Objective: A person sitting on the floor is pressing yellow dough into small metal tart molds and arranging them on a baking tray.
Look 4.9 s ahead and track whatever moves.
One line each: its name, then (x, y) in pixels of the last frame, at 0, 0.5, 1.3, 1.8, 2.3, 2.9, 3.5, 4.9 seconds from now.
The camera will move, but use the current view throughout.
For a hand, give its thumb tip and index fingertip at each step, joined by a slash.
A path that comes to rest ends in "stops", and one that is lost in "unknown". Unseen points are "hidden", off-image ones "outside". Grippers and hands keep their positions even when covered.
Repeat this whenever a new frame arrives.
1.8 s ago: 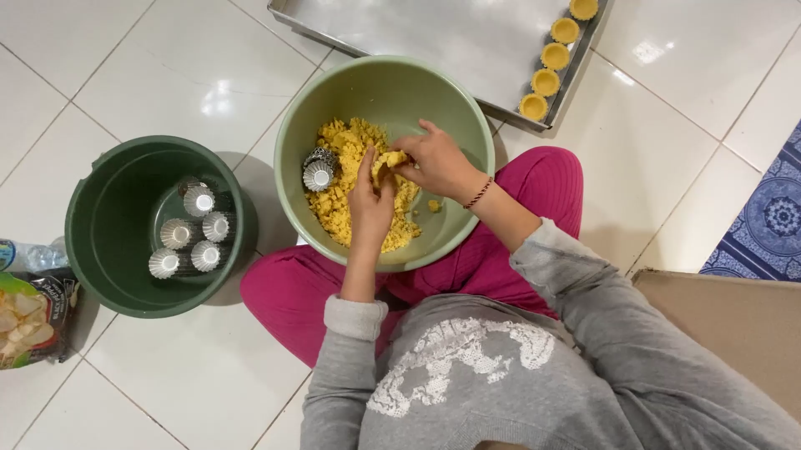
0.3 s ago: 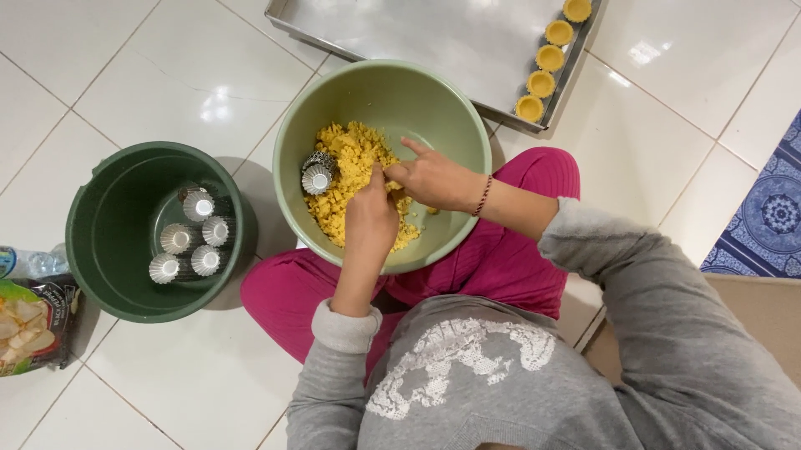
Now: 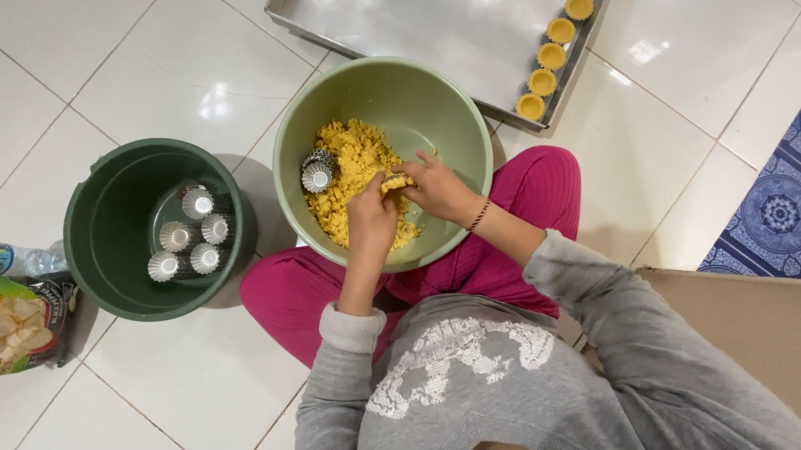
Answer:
fluted metal tart mold lined with yellow dough: (396, 184) (394, 183) (379, 193) (392, 199) stops
left hand: (387, 199)/(384, 175) (392, 189)/(377, 164) (384, 202)/(380, 180) (395, 195)/(392, 180) (392, 202)/(385, 184) (397, 191)/(388, 178) (347, 168)/(389, 179) (397, 196)/(383, 172)
right hand: (402, 186)/(393, 172) (401, 178)/(397, 166) (385, 194)/(368, 176) (390, 191)/(381, 160) (409, 164)/(410, 134) (397, 176)/(394, 143) (400, 174)/(397, 139) (387, 193)/(389, 184)

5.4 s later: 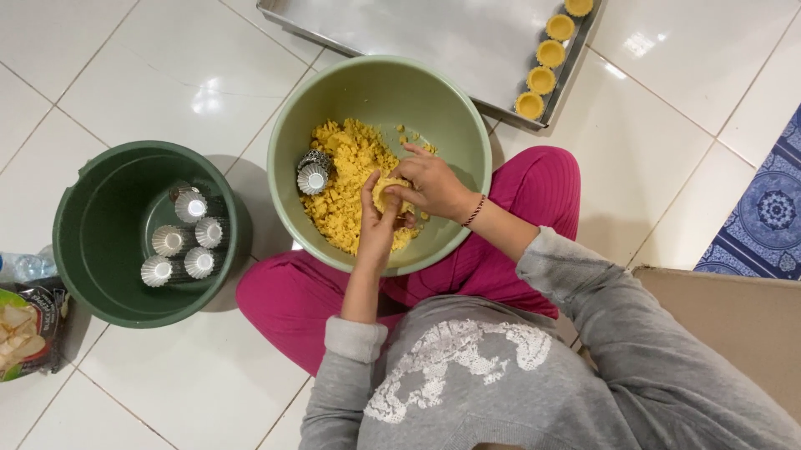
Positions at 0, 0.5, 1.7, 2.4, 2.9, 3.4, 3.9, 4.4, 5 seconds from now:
left hand: (396, 198)/(379, 169) (398, 212)/(384, 177) (395, 210)/(374, 168) (393, 214)/(369, 161) (382, 201)/(385, 175) (390, 198)/(390, 186) (383, 203)/(388, 192) (383, 214)/(392, 196) (388, 203)/(390, 192)
right hand: (386, 189)/(389, 182) (390, 197)/(392, 188) (391, 197)/(392, 187) (386, 205)/(392, 191) (374, 226)/(358, 201) (379, 202)/(363, 165) (401, 176)/(397, 144) (389, 222)/(362, 193) (374, 221)/(357, 183)

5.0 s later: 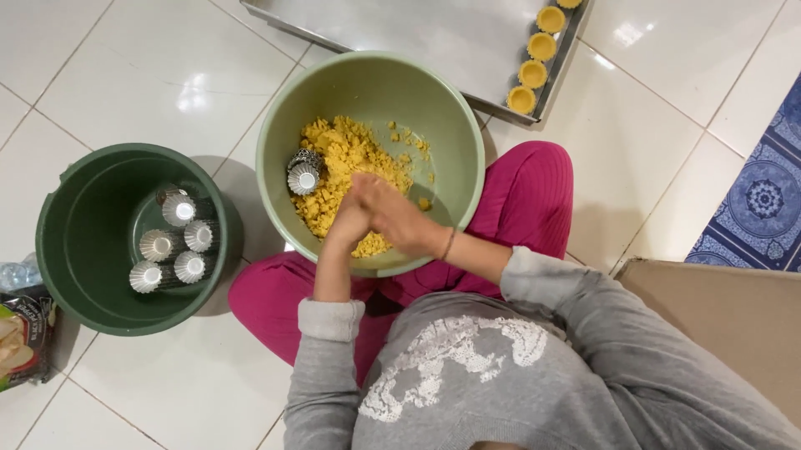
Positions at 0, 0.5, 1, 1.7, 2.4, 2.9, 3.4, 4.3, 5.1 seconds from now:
left hand: (381, 201)/(382, 190) (387, 203)/(386, 191) (390, 218)/(390, 207) (384, 192)/(384, 182) (379, 198)/(373, 172) (387, 196)/(356, 149) (379, 200)/(351, 144) (383, 212)/(352, 153) (334, 176)/(367, 156)
right hand: (367, 220)/(349, 182) (368, 254)/(335, 217) (378, 223)/(355, 181) (352, 238)/(348, 192) (385, 167)/(376, 134) (370, 188)/(375, 178) (375, 187)/(378, 178) (375, 202)/(377, 187) (382, 213)/(361, 154)

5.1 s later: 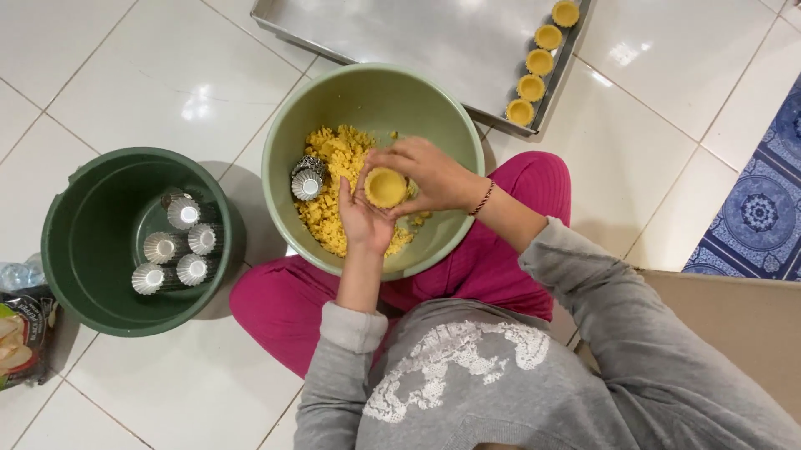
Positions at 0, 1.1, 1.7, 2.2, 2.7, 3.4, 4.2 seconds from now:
fluted metal tart mold lined with yellow dough: (386, 188) (384, 181) (388, 183) (383, 186) (397, 177) (404, 168) outside
left hand: (339, 181)/(372, 163) (391, 189)/(356, 143) (389, 193)/(347, 142) (350, 171)/(380, 149) (353, 177)/(392, 166) (343, 168)/(389, 161) (463, 118)/(456, 100)
right hand: (387, 218)/(367, 160) (380, 176)/(386, 167) (385, 180)/(389, 164) (390, 154)/(383, 145) (371, 203)/(360, 136) (394, 201)/(383, 155) outside

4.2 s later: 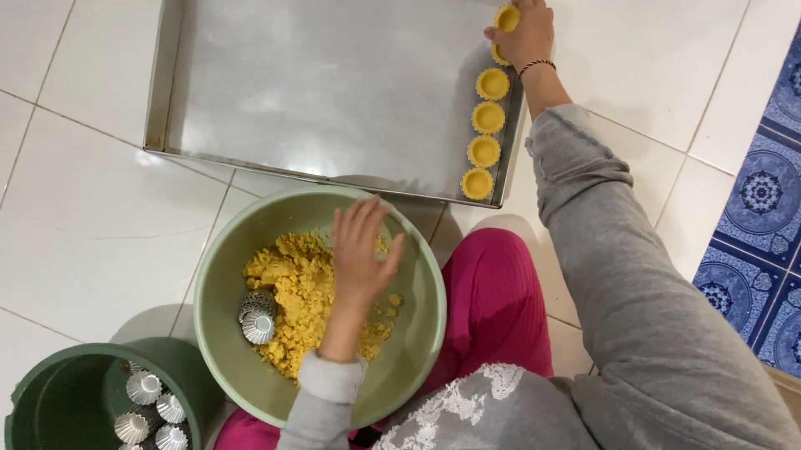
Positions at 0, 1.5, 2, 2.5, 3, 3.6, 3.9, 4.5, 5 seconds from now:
fluted metal tart mold lined with yellow dough: (508, 19) (478, 18) stops
fluted metal tart mold: (258, 328) (258, 328) (258, 328) (258, 328) (253, 299) (274, 305) (285, 307) (311, 315) (266, 296)
large metal baking tray: (335, 85) (314, 72) (335, 100) stops
left hand: (401, 234)/(391, 207) (414, 307)/(408, 275) (297, 368)/(260, 352) (282, 317)/(254, 301) (275, 313)/(254, 288) (284, 301)/(284, 301) (289, 309)/(293, 307) (314, 326)/(311, 313) (248, 304)/(257, 287)
right hand: (485, 27)/(511, 2) (366, 120)/(372, 80) (423, 96)/(451, 61) (356, 274)/(323, 244) (368, 253)/(369, 248) (377, 336)/(387, 310) (341, 383)/(364, 360) (351, 382)/(358, 372) (356, 291)/(354, 283)

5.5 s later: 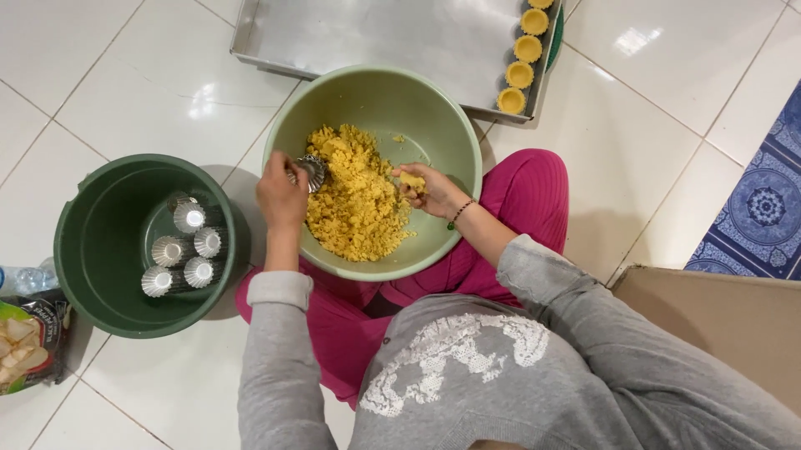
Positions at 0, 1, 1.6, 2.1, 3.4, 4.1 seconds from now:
fluted metal tart mold: (308, 174) (361, 194) (369, 201) (376, 207) hidden (379, 196)
lump of yellow dough: (412, 181) (384, 180) (371, 198) (377, 205) hidden (381, 200)
left hand: (299, 171)/(296, 168) (340, 190)/(356, 178) (369, 207)/(352, 179) (383, 218)/(361, 181) (378, 205)/(364, 174) (372, 211)/(370, 183)
right hand: (402, 168)/(394, 174) (369, 203)/(372, 175) (365, 205)/(358, 190) (383, 209)/(371, 191) (389, 198)/(379, 183) (387, 201)/(380, 188)

